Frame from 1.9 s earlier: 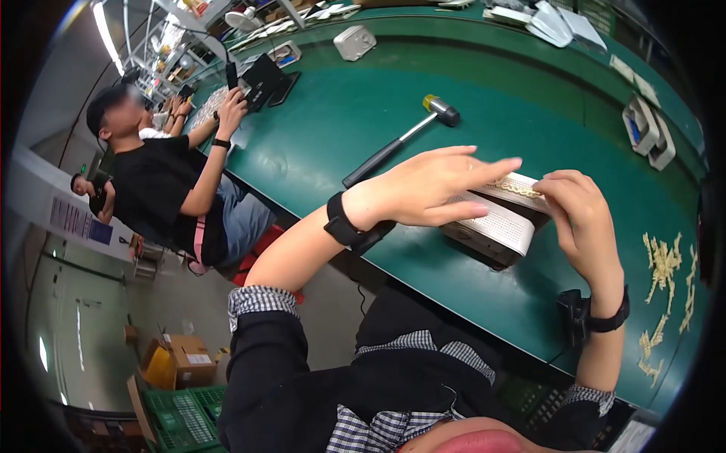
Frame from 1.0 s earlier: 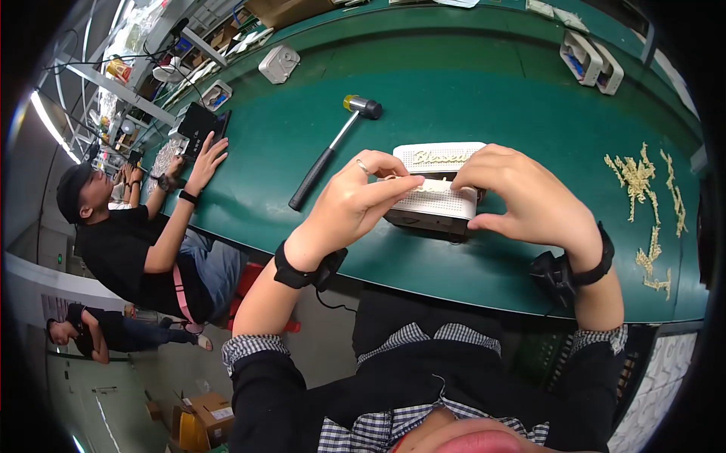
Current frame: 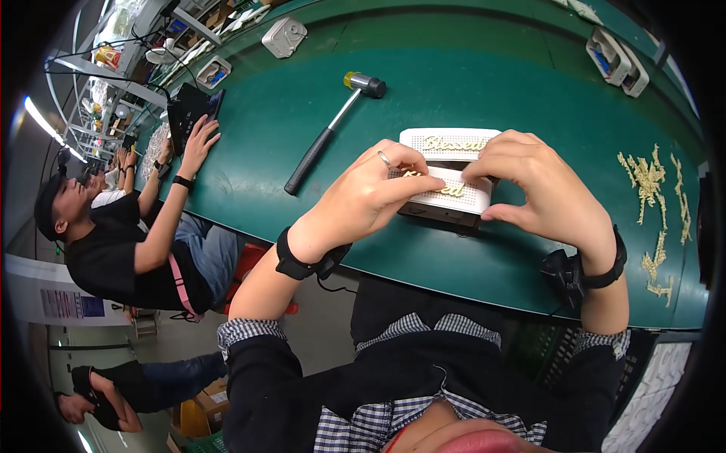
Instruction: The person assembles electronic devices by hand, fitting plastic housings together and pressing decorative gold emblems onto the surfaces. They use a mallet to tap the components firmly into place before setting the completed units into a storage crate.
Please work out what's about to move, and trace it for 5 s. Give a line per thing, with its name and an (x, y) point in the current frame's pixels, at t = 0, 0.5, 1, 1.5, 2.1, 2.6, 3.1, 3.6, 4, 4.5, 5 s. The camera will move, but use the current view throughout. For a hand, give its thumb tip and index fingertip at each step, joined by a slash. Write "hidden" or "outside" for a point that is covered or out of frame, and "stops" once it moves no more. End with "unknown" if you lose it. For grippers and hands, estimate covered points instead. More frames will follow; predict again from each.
mallet with yellow and black head: (332, 127) (332, 127) (335, 127) (288, 101) (339, 168) (355, 184) (387, 169) (277, 245) (341, 260) (349, 250) (288, 250)
white plastic speaker housing: (446, 198) (438, 199) (434, 192) (434, 192) (434, 192) (434, 192) (434, 192) (426, 194) (427, 193) (428, 192) (427, 201)
white plastic speaker housing: (449, 146) (449, 146) (457, 147) (463, 134) (459, 140) (461, 138) (466, 138) (453, 135) stops
left hand: (413, 192)/(440, 183) (413, 246)/(433, 194) (318, 172)/(308, 151) (282, 189)/(302, 196) (308, 233)/(311, 249) (340, 256)/(347, 260) (334, 248)/(341, 264) (284, 331)/(297, 330) (309, 314)/(308, 322) (328, 314)/(329, 318) (287, 311)/(295, 318)
right hand: (492, 215)/(477, 181) (491, 219)/(468, 191) (499, 168)/(484, 124) (501, 158)/(493, 118) (503, 161)/(492, 120) (504, 167)/(496, 125) (503, 170)/(497, 128) (478, 218)/(482, 166) (478, 211)/(483, 166) (480, 211)/(482, 171) (481, 220)/(485, 175)

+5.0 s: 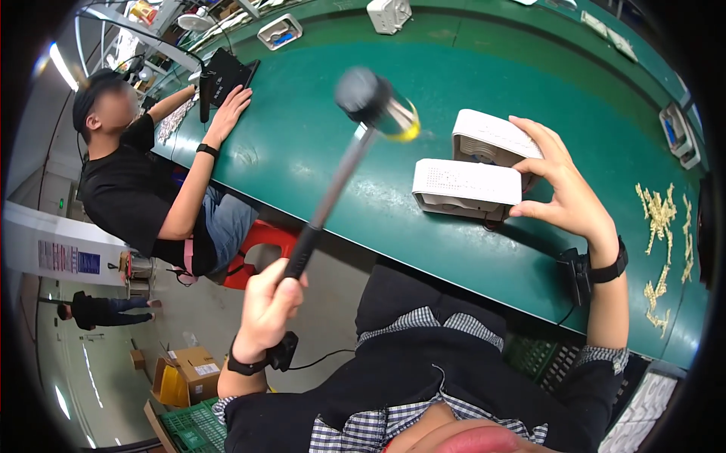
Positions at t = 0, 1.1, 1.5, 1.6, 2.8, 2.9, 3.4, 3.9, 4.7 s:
mallet with yellow and black head: (321, 215) (363, 148) stops
white plastic speaker housing: (466, 189) (462, 222) (471, 236) (479, 244) (604, 255) (599, 242) (595, 236) stops
white plastic speaker housing: (495, 140) (495, 140) (499, 167) (499, 176) (516, 241) (531, 252) (535, 257) (604, 337) outside
left hand: (308, 279)/(313, 289) (341, 180)/(324, 161) (490, 180)/(495, 136) (492, 187)/(485, 143) (487, 248)/(524, 209) (499, 263)/(534, 221) (504, 223)/(521, 194) (484, 180)/(489, 169) (459, 130)/(466, 133)
right hand: (512, 217)/(520, 176) (510, 260)/(514, 216) (493, 282)/(514, 244) (499, 289)/(525, 253) (587, 287)/(632, 253) (578, 276)/(620, 235) (556, 280)/(575, 249) (623, 370)/(631, 367) outside

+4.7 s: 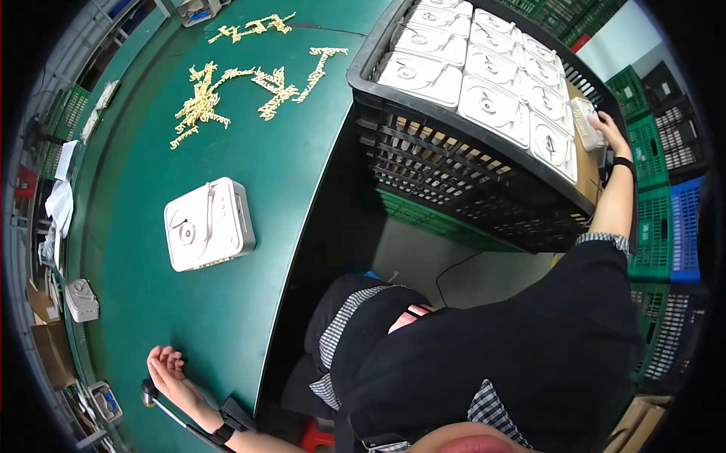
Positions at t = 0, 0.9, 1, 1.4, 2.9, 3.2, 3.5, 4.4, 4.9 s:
white plastic speaker housing: (209, 224) (209, 224) (209, 224) (202, 232) (588, 110) (590, 110) (590, 110) hidden hidden
white plastic speaker housing: (586, 122) (580, 78) (580, 78) (580, 78) (580, 78) (580, 78) (580, 78) hidden hidden
white plastic speaker housing: (105, 401) (105, 401) (105, 401) (105, 401) (105, 401) (105, 401) (105, 401) (105, 401) (100, 357)
white plastic speaker housing: (82, 300) (82, 300) (82, 300) (82, 300) (82, 300) (82, 300) (82, 300) (82, 300) (100, 216)
left hand: (153, 357)/(157, 344) (161, 356)/(169, 345) (160, 342)/(169, 333) (170, 348)/(178, 341) (176, 343)/(183, 339) (179, 344)/(186, 340) (181, 337)/(186, 333) (163, 429)/(156, 424) (100, 374)/(88, 375)
right hand: (596, 123)/(595, 113) (577, 46)/(584, 35) outside (231, 257)/(178, 203) (583, 98)/(589, 93) (581, 95)/(585, 95) (587, 92)/(596, 93) (106, 249)/(87, 248) (90, 252)/(77, 228)

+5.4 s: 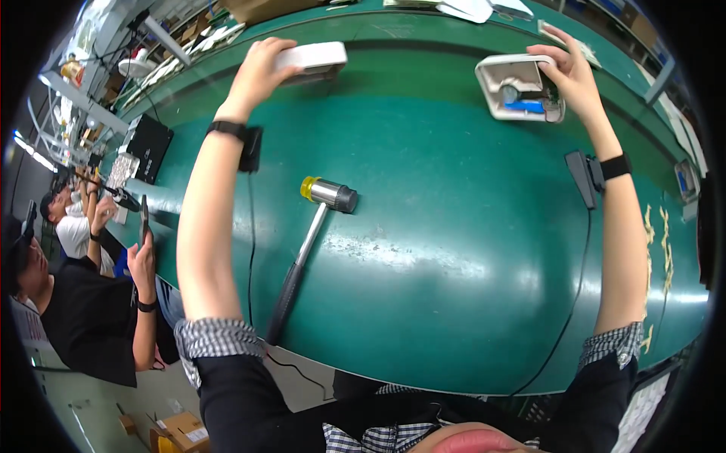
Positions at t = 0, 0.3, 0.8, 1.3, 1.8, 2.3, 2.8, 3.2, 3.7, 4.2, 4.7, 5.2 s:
white plastic speaker housing: (309, 63) (372, 321) (453, 370) (452, 368) (452, 368) (454, 365) (465, 339) (454, 359) (480, 293) (463, 301) (483, 337) (480, 322)
white plastic speaker housing: (521, 88) (530, 224) (471, 312) (471, 312) (471, 312) (480, 318) (449, 280) (417, 322) (423, 329) (480, 341) (472, 352) (466, 353)
gold script emblem: hidden hidden hidden (606, 236) (606, 238) (616, 222) (615, 219) (485, 387) (545, 302) (581, 272) (543, 308) (493, 313)
left hand: (298, 64)/(292, 41) (297, 318)/(290, 245) (411, 370)/(418, 334) (369, 352)/(364, 323) (434, 363)/(462, 300) (453, 356)/(491, 293) (465, 348)/(463, 283) (442, 315)/(390, 240) (445, 361)/(422, 247) (483, 348)/(396, 277) (466, 355)/(485, 327) (473, 323)/(496, 304)
right hand: (544, 64)/(541, 34) (569, 208)/(577, 153) (597, 272)/(616, 236) (617, 246)/(621, 240) (616, 240)/(618, 238) (622, 232)/(625, 229) (633, 229)/(623, 221) (432, 404)/(474, 351) (500, 331)/(524, 296) (538, 285)/(546, 264) (531, 314)/(538, 298) (520, 323)/(523, 316)

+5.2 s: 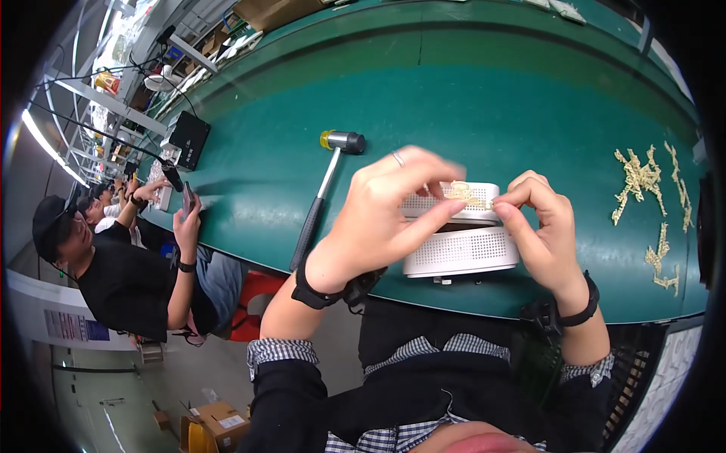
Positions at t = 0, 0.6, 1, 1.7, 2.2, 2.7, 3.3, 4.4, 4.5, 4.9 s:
gold script emblem: (467, 198) (378, 157) (434, 179) (416, 155) (392, 185) (393, 190) (416, 196) (411, 202) (408, 207) (425, 215)
left hand: (449, 208)/(462, 182) (371, 178)/(379, 148) (433, 203)/(443, 175) (367, 163)/(365, 152) (365, 170)/(361, 163) (364, 170)/(361, 164) (416, 173)/(424, 151) (444, 181)/(445, 167) (453, 179)/(450, 164) (456, 181)/(461, 169)
right hand: (499, 212)/(502, 207) (495, 205)/(492, 174) (474, 231)/(475, 205) (475, 162)/(450, 143) (443, 194)/(430, 185) (447, 204)/(437, 189) (462, 232)/(440, 190) (479, 215)/(464, 191) (479, 218)/(466, 196) (495, 235)/(471, 186)

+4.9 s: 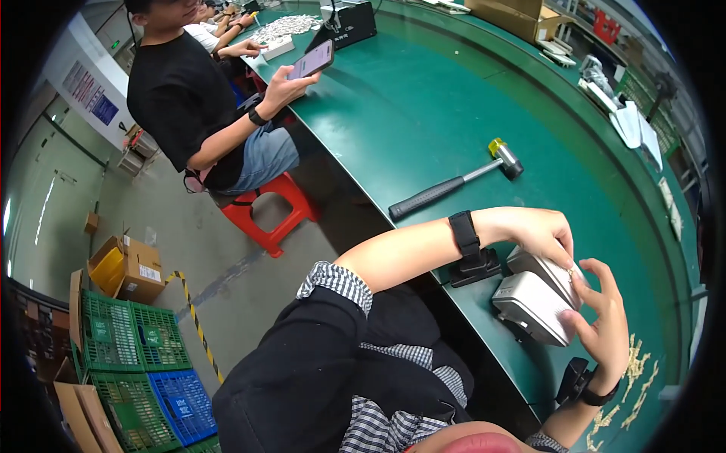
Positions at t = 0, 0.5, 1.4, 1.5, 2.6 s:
white plastic speaker housing: (547, 272) (556, 265) (545, 285) (546, 288) (533, 308)
white plastic speaker housing: (533, 308) (538, 302) (566, 248) (566, 250) (559, 274)
gold script emblem: (571, 275) (567, 281) (558, 293) stops
left hand: (568, 266)/(570, 259) (571, 271)/(566, 267) (525, 302)/(542, 258) (527, 286)/(540, 240) (506, 263)/(505, 215)
right hand: (567, 319)/(578, 277) (557, 338)/(581, 274) (557, 316)/(572, 246) (557, 324)/(570, 249) (649, 334)/(651, 331)

